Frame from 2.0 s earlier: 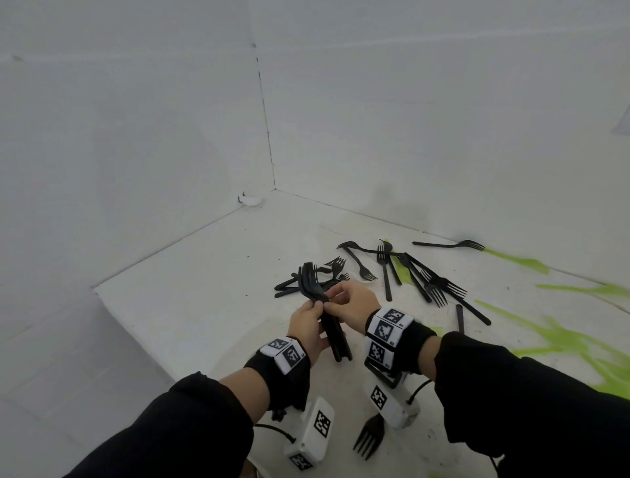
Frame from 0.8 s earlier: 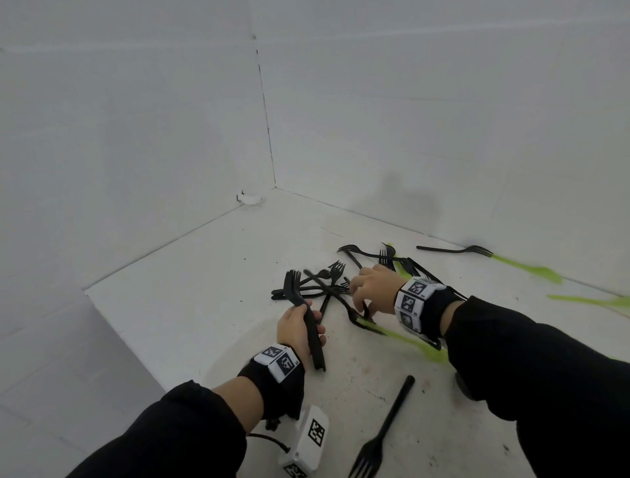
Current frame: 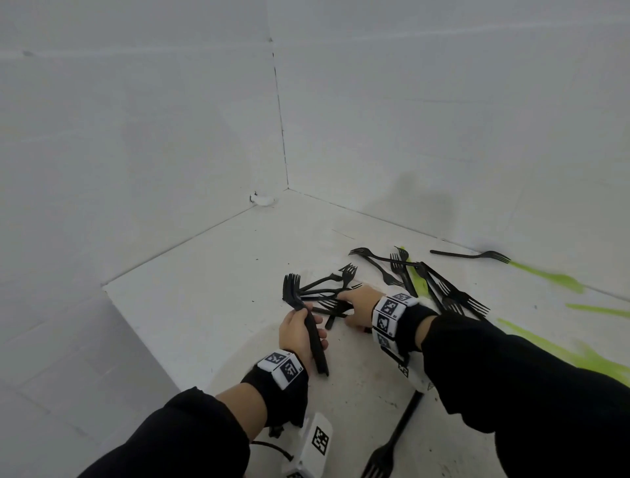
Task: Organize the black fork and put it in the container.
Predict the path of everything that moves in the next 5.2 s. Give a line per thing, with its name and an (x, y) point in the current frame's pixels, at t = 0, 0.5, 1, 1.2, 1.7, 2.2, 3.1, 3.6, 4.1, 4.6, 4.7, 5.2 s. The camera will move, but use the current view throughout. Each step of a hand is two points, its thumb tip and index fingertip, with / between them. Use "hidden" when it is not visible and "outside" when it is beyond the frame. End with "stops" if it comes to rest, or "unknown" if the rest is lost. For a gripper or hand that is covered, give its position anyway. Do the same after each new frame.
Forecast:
stack of black forks: (309, 322) (321, 321) (302, 295) (299, 287) (308, 267) (332, 278) (355, 312) (402, 324) (426, 347) (492, 374) (504, 375) (551, 381)
bunch of black forks: (336, 304) (372, 272) (338, 269) (331, 263) (365, 256) (389, 244) (410, 292) (493, 307) (600, 322) outside outside outside
left hand: (303, 311)/(314, 309) (316, 307)/(325, 307) (305, 284)/(309, 283) (300, 275)/(304, 275) (320, 276)/(310, 268) (335, 297)/(325, 294) (367, 309)/(366, 325) (419, 325)/(418, 338) (436, 335)/(439, 346) (505, 370)/(512, 373) (519, 369)/(530, 371) (550, 349)/(597, 373)
right hand: (347, 315)/(336, 302) (379, 289)/(383, 273) (328, 278)/(346, 289) (331, 291)/(345, 285) (370, 283)/(373, 288) (385, 272)/(390, 270) (377, 302)/(385, 308) (433, 317)/(436, 316) (496, 303)/(513, 320) (504, 342)/(516, 360) (510, 346)/(523, 360) (578, 380)/(581, 381)

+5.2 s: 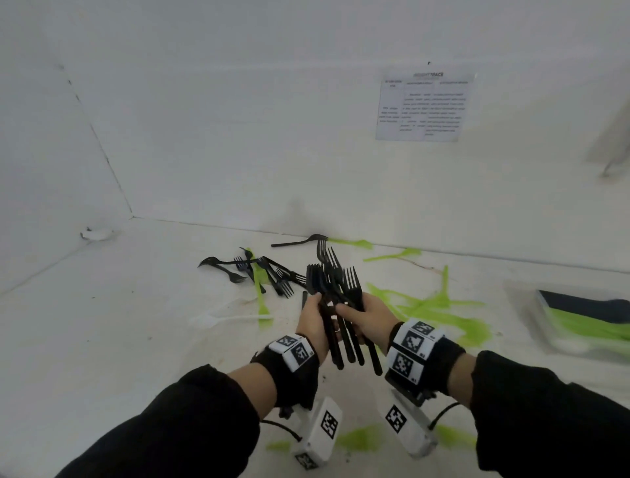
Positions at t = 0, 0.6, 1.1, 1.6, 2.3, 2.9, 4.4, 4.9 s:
stack of black forks: (326, 313) (360, 330) (367, 321) (376, 322) (380, 328) (380, 331) (381, 339) (374, 333)
bunch of black forks: (351, 307) (387, 324) (401, 327) (398, 311) (404, 316) (400, 321) (396, 328) (395, 336)
left hand: (323, 292)/(347, 297) (358, 317)/(372, 317) (364, 304)/(380, 308) (380, 309)/(386, 305) (374, 309)/(399, 315) (369, 310)/(400, 318) (381, 319)/(391, 318) (374, 315)/(379, 319)
right hand: (337, 306)/(337, 306) (373, 325)/(374, 325) (391, 327)/(393, 336) (385, 311)/(383, 308) (386, 321)/(393, 324) (385, 330)/(390, 334) (386, 321)/(373, 315) (394, 333)/(385, 324)

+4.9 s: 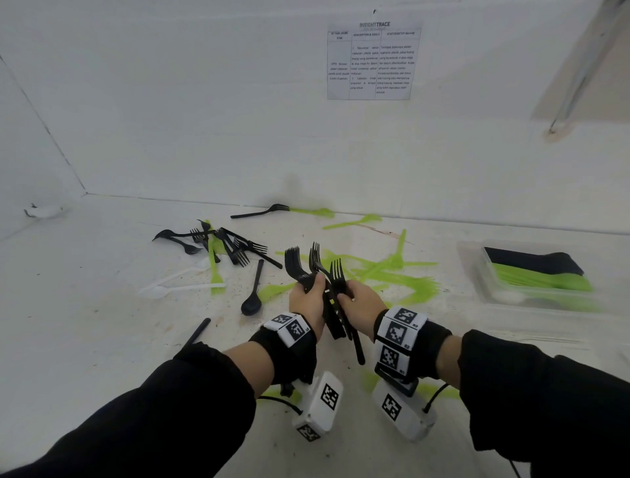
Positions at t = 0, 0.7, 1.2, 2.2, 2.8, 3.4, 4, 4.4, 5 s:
stack of black forks: (321, 294) (324, 297) (324, 296) (321, 299) (321, 301) (308, 305) (212, 298) (145, 295) (144, 278)
bunch of black forks: (342, 296) (342, 294) (346, 298) (350, 296) (348, 297) (315, 297) (228, 297) hidden hidden
black plastic fork: (195, 336) (195, 336) (195, 336) (195, 336) (195, 336) (195, 336) (195, 336) (195, 336) (172, 248)
left hand: (321, 276)/(326, 280) (324, 279)/(332, 278) (322, 279)/(330, 279) (321, 285)/(329, 285) (321, 285)/(328, 289) (313, 289)/(323, 286) (219, 286)/(226, 277) (156, 286)/(154, 277) (149, 261)/(150, 264)
right hand: (340, 292)/(333, 285) (327, 288)/(330, 288) (341, 289)/(336, 291) (334, 287)/(337, 291) (343, 287)/(329, 288) (310, 287)/(304, 297) (216, 273)/(213, 271) (177, 280)/(176, 279) (232, 255)/(230, 256)

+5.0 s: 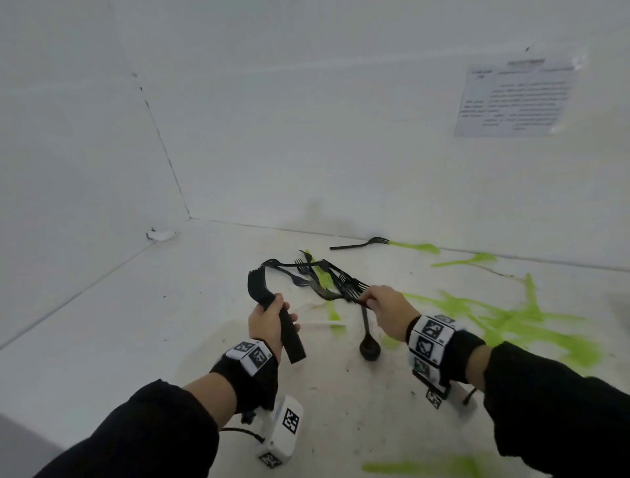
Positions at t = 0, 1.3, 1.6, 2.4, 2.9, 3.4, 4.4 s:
stack of black forks: (280, 313) (317, 322) (319, 325) (325, 332) (319, 322) (311, 307) (317, 312)
bunch of black forks: (346, 281) (346, 281) (355, 286) (345, 274) (339, 264) (340, 254) (350, 261)
left hand: (283, 296)/(286, 301) (324, 311)/(322, 306) (327, 315)/(324, 309) (335, 323)/(331, 315) (326, 314)/(324, 310) (319, 301)/(317, 299) (322, 303)/(322, 305)
right hand: (366, 296)/(358, 295) (357, 270)/(331, 278) (356, 271)/(337, 273) (340, 285)/(355, 287) (348, 264)/(345, 259) (347, 253)/(350, 253) (337, 273)/(343, 276)

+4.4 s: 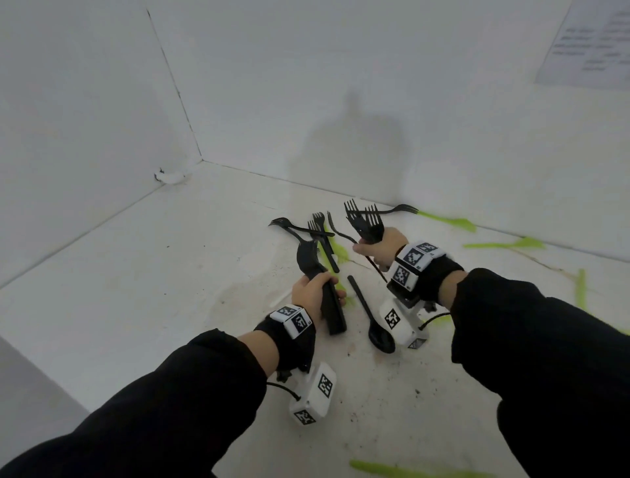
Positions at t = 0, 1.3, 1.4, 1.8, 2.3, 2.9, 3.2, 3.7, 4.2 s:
stack of black forks: (324, 287) (358, 311) (361, 312) (357, 316) (349, 314) (322, 305) (312, 287) (307, 279) (297, 280)
bunch of black forks: (369, 234) (386, 304) (387, 307) (385, 320) (363, 311) hidden hidden hidden hidden
bunch of black forks: (299, 230) (299, 230) (299, 230) (299, 230) (299, 230) (299, 230) (299, 230) (296, 230) (301, 205)
left hand: (331, 277)/(330, 280) (366, 297)/(370, 294) (367, 299)/(370, 295) (367, 304)/(364, 301) (355, 305)/(356, 299) (332, 297)/(329, 292) (321, 281)/(320, 278) (317, 272)/(314, 269) (306, 272)/(303, 269)
right hand: (352, 246)/(359, 250) (364, 293)/(369, 296) (368, 290)/(364, 300) (372, 310)/(357, 305) (361, 295)/(352, 290) (343, 255)/(329, 258) (317, 230)/(313, 223) (311, 234)/(313, 222) (307, 217)/(307, 207)

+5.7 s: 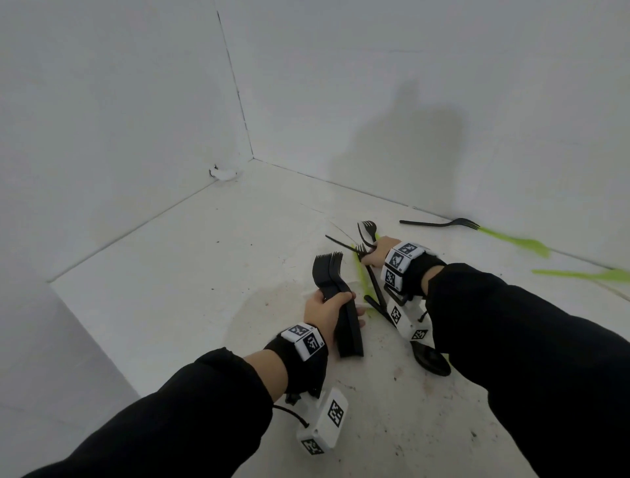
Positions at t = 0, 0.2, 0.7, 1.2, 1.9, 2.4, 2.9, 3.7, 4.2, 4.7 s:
stack of black forks: (341, 304) (344, 302) (385, 311) (403, 320) (412, 328) (418, 319) (410, 320) (405, 315) (401, 318) (399, 314)
bunch of black forks: (367, 246) (375, 238) (401, 274) (436, 287) (475, 311) (456, 302) (432, 313) (436, 310) (432, 326) (437, 296)
left hand: (351, 296)/(348, 294) (354, 293)/(350, 292) (400, 304)/(397, 295) (425, 318)/(414, 305) (436, 328)/(426, 320) (450, 321)/(431, 308) (427, 318)/(424, 305) (423, 313)/(415, 301) (418, 317)/(411, 302) (415, 309)/(403, 298)
right hand: (361, 261)/(373, 262) (367, 242)/(374, 243) (387, 279)/(401, 282) (409, 288)/(419, 283) (478, 320)/(464, 310) (444, 293)/(440, 290) (426, 305)/(421, 298) (433, 299)/(431, 293) (425, 317)/(413, 307) (441, 296)/(441, 290)

